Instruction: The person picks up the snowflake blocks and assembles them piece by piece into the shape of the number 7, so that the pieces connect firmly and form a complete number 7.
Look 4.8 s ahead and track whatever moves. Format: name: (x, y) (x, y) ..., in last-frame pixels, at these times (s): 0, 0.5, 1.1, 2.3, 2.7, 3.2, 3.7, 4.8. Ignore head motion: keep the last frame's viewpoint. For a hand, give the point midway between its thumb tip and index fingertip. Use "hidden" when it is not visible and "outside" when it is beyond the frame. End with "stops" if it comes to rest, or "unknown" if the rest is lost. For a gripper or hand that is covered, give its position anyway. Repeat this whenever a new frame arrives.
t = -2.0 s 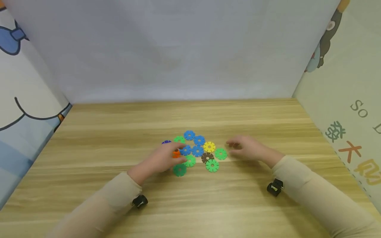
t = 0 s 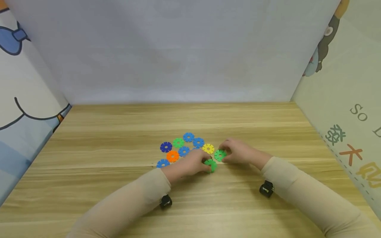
light green snowflake block: (210, 165) (196, 154) (184, 148) (181, 142) (181, 140) (183, 139) (180, 137) (178, 137)
light green snowflake block: (220, 155) (221, 155) (225, 155) (213, 136) (204, 136) (198, 135) (194, 135) (188, 138)
left hand: (207, 166) (192, 154) (184, 149) (181, 141) (179, 140) (181, 138) (176, 136) (178, 136)
right hand: (217, 153) (217, 154) (221, 154) (209, 137) (202, 138) (196, 137) (192, 136) (185, 139)

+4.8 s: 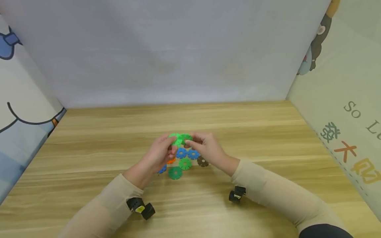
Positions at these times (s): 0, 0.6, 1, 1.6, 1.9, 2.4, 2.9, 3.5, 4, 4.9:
light green snowflake block: (176, 139) (174, 139) (172, 141) (173, 146) (174, 149) (176, 152) (175, 151) (177, 149) (176, 150) (175, 146)
light green snowflake block: (186, 139) (184, 137) (183, 140) (181, 144) (182, 147) (184, 148) (184, 147) stops
yellow snowflake block: (206, 151) (206, 151) (206, 151) (206, 151) (206, 152) (208, 152) (206, 138) (201, 142) (200, 143) (196, 144)
left hand: (176, 138) (175, 138) (182, 139) (180, 143) (181, 144) (184, 147) (184, 145) stops
right hand: (183, 140) (186, 139) (185, 142) (204, 145) (205, 149) (205, 151) (203, 137) (198, 141) (196, 142) (193, 143)

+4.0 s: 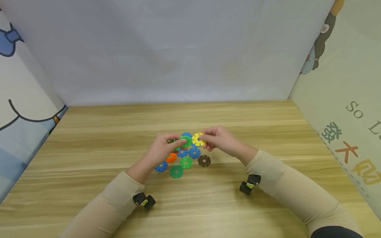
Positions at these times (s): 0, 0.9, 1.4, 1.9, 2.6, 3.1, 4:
light green snowflake block: (175, 145) (174, 142) (173, 139) (172, 139) (170, 140) (168, 140) hidden
light green snowflake block: (185, 142) (185, 141) (185, 139) (185, 139) (179, 139) (174, 139) (175, 143)
yellow snowflake block: (199, 139) (195, 140) (196, 139) (194, 138) (190, 139) (183, 137) (186, 142)
brown snowflake block: (204, 161) (204, 161) (204, 161) (204, 161) (204, 161) (204, 161) (210, 154)
right hand: (196, 138) (192, 139) (193, 137) (191, 136) (190, 137) (196, 146) (204, 155)

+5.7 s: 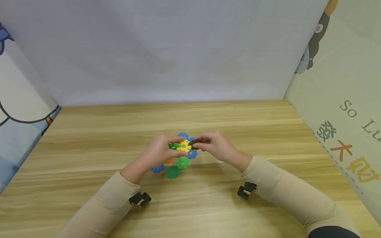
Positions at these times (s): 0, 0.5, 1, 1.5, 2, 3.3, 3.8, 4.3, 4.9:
light green snowflake block: (174, 146) (174, 146) (173, 145) (171, 146) (170, 147) (158, 157) (155, 155) (152, 155) (153, 159)
yellow snowflake block: (184, 146) (183, 147) (183, 146) (180, 146) (179, 147) (166, 148) (162, 147) (159, 147) (162, 152)
brown snowflake block: (196, 143) (194, 144) (193, 143) (193, 144) (190, 146) (172, 138) (170, 137) (167, 137) (171, 144)
left hand: (185, 146) (185, 146) (184, 145) (182, 146) (182, 144) (171, 139) (167, 140) (163, 140) (167, 146)
right hand: (191, 145) (190, 145) (189, 144) (189, 144) (192, 144) (185, 149) (183, 150) (180, 156) (192, 148)

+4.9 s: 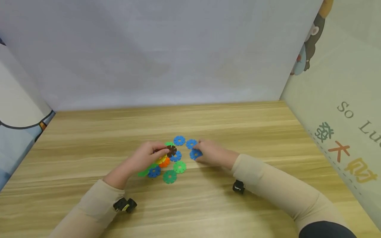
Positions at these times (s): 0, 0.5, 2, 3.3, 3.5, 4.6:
light green snowflake block: (143, 173) (143, 174) hidden hidden hidden (137, 158)
brown snowflake block: (171, 151) (173, 153) (182, 149) (183, 150) (180, 151) (171, 153)
blue snowflake block: (196, 154) (196, 155) (192, 148) (194, 152) (192, 153) (180, 152)
left hand: (167, 153) (169, 154) (180, 151) (184, 152) (187, 152) (180, 150)
right hand: (191, 153) (191, 154) (188, 143) (189, 143) (188, 144) (193, 146)

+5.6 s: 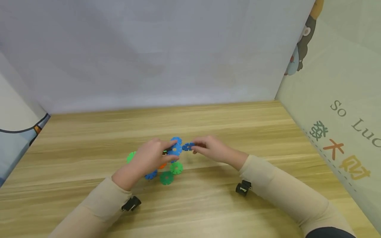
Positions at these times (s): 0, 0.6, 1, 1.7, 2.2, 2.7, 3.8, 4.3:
light green snowflake block: (132, 157) (133, 162) (133, 159) (135, 160) (137, 160) (127, 173) stops
light green snowflake block: hidden hidden hidden hidden (146, 156) (133, 168) hidden hidden
blue snowflake block: (174, 150) (177, 153) (178, 155) (179, 156) (178, 156) (170, 157) hidden hidden
blue snowflake block: (188, 147) (187, 151) (188, 153) (188, 154) (187, 154) (176, 152) (179, 156) (179, 156)
light green snowflake block: (176, 168) (176, 168) (176, 168) (176, 168) (176, 168) (176, 168) (191, 153) (190, 153)
left hand: (177, 148) (179, 151) (179, 153) (180, 155) (183, 154) (174, 151) (175, 158) (176, 158)
right hand: (188, 148) (187, 151) (186, 153) (186, 155) (186, 155) (183, 164) (191, 151) (189, 150)

